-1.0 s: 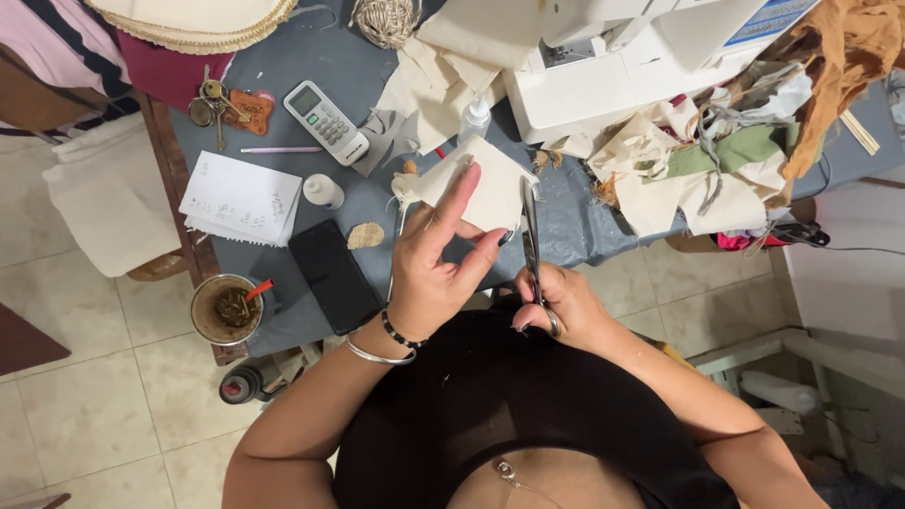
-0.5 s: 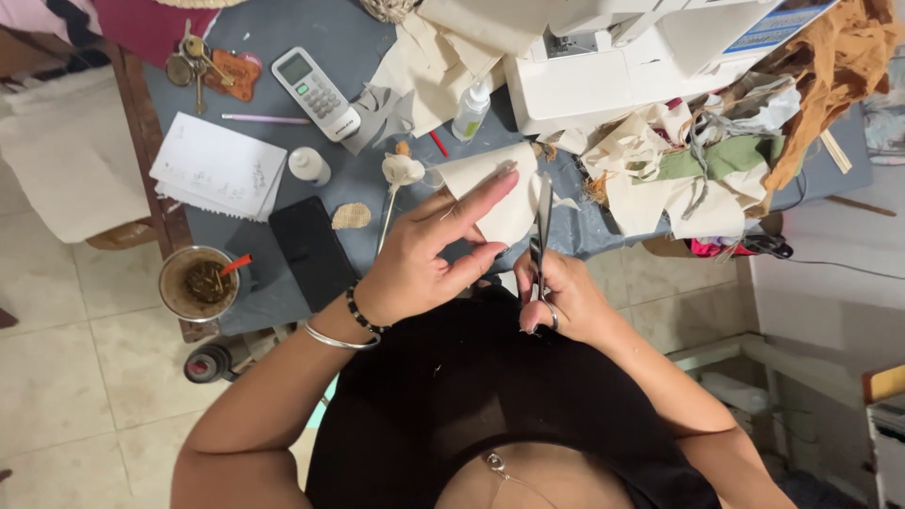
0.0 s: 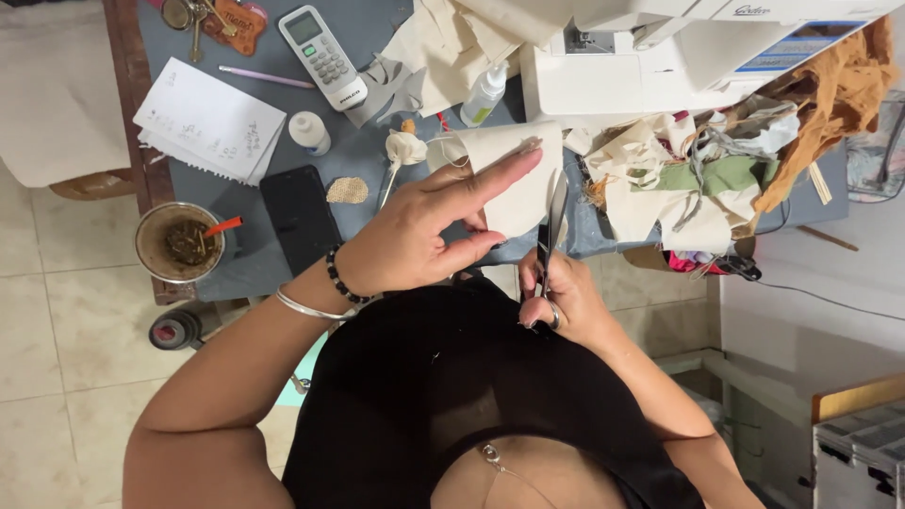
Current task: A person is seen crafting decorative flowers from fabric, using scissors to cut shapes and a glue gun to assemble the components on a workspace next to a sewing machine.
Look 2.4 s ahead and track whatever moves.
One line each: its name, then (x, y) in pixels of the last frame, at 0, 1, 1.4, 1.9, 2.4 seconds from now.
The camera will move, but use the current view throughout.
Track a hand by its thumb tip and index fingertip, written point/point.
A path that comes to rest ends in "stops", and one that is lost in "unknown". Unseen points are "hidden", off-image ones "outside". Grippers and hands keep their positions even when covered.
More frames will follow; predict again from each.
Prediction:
metal scissors: (550, 246) (559, 264) (558, 268) (555, 276) (551, 278)
cream fabric piece: (512, 180) (509, 191) (512, 219) (498, 226) (497, 236)
left hand: (498, 237)/(525, 167) (464, 240)/(535, 167) (467, 264)/(548, 194) (444, 270)/(536, 198) (439, 286)/(535, 210)
right hand: (530, 313)/(533, 287) (541, 328)/(568, 308) (565, 338)/(570, 308) (573, 348)/(583, 318) (579, 352)/(587, 322)

